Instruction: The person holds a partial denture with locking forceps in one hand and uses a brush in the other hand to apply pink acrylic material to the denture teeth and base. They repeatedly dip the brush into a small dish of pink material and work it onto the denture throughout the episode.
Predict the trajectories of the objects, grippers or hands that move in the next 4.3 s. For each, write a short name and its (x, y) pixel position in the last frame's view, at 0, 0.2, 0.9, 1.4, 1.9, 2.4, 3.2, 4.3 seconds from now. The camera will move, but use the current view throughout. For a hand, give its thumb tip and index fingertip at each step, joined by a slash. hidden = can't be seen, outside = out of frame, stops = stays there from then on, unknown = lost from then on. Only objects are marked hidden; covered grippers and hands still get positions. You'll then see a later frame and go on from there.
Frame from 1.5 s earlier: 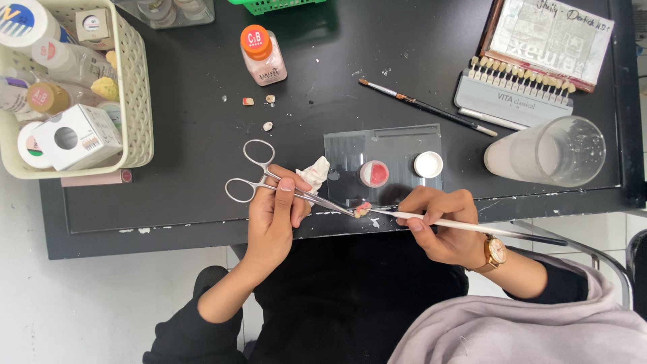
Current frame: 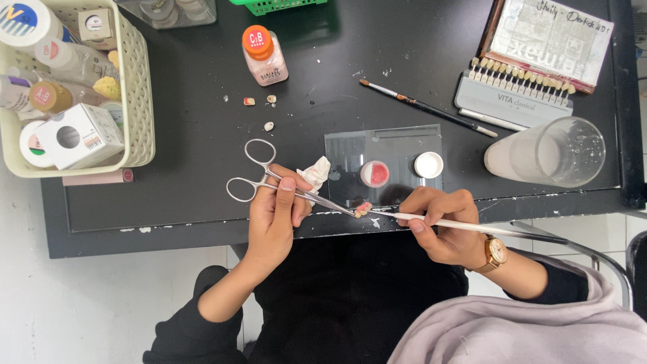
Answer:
white-handled brush: (465, 226) (464, 226) (470, 208) (466, 211) (489, 202) (464, 227) stops
right hand: (413, 221)/(431, 213) (409, 221)/(427, 214) (425, 193)/(446, 189) (412, 192)/(431, 188) (446, 191)/(464, 187) (412, 221)/(425, 217) stops

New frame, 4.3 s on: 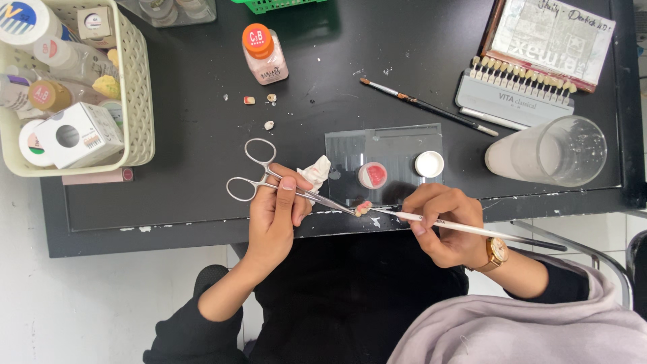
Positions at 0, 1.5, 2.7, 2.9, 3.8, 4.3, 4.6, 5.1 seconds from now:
white-handled brush: (466, 229) (467, 209) (464, 229) stops
right hand: (415, 219)/(427, 218) (413, 194)/(431, 188) (409, 222)/(423, 220) stops

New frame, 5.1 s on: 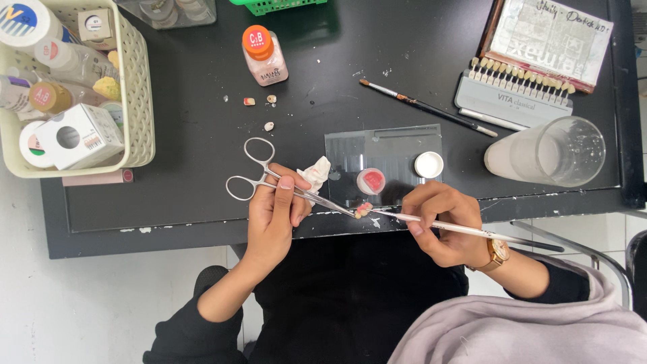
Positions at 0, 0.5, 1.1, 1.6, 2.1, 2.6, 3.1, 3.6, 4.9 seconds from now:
right hand: (411, 222)/(425, 221) (412, 221)/(427, 221) (413, 219)/(429, 218) (414, 200)/(431, 196) (406, 202)/(423, 197) (412, 201)/(429, 197) (408, 201)/(425, 195) (421, 219)/(439, 212) (412, 224)/(423, 223)

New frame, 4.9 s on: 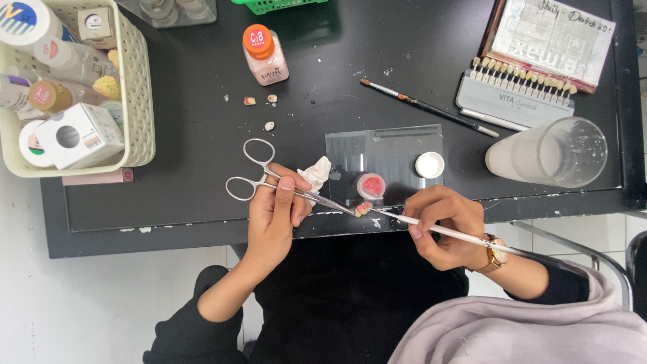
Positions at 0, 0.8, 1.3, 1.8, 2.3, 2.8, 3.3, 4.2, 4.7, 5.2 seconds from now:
white-handled brush: (470, 239) (471, 239) (471, 237) (476, 238) (474, 237) (474, 237) (473, 236) (425, 215) (419, 206) (414, 206)
right hand: (413, 225)/(424, 223) (414, 225)/(424, 222) (414, 222)/(427, 221) (418, 223)/(430, 221) (416, 222)/(429, 221) (416, 221)/(428, 219) (414, 221)/(426, 218) (383, 205)/(408, 200) (384, 202)/(408, 195) (377, 202)/(403, 194)

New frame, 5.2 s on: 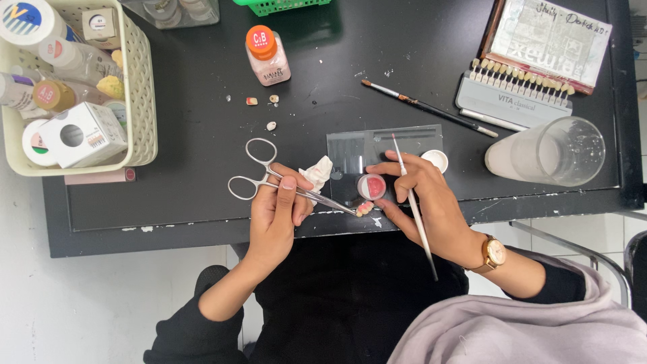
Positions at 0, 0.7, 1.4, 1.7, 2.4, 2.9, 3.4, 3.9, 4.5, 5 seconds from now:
white-handled brush: (414, 206) (415, 207) (418, 207) (416, 205) (444, 206) (487, 234) (477, 229) (456, 244) (452, 237) (471, 229)
right hand: (378, 203)/(403, 194) (382, 201)/(404, 195) (383, 205)/(408, 194) (381, 205)/(408, 192) (409, 190)/(432, 187) (430, 212)/(416, 207) (410, 203)/(422, 206) (398, 203)/(414, 212) (395, 200)/(410, 197) (401, 202)/(417, 196)

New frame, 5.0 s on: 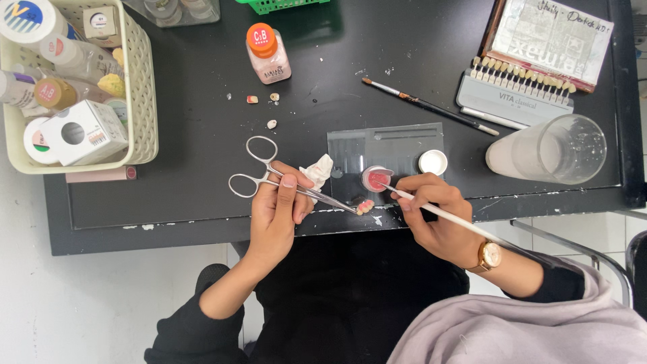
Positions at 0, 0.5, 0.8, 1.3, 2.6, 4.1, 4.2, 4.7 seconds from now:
white-handled brush: (472, 227) (479, 236) (463, 245) (459, 245) (462, 243) (466, 226) (466, 225) (465, 215)
right hand: (402, 201)/(417, 195) (411, 220)/(422, 220) (405, 229)/(413, 231) (402, 228)/(409, 230) (402, 225)/(412, 228) (411, 202)/(420, 194) stops

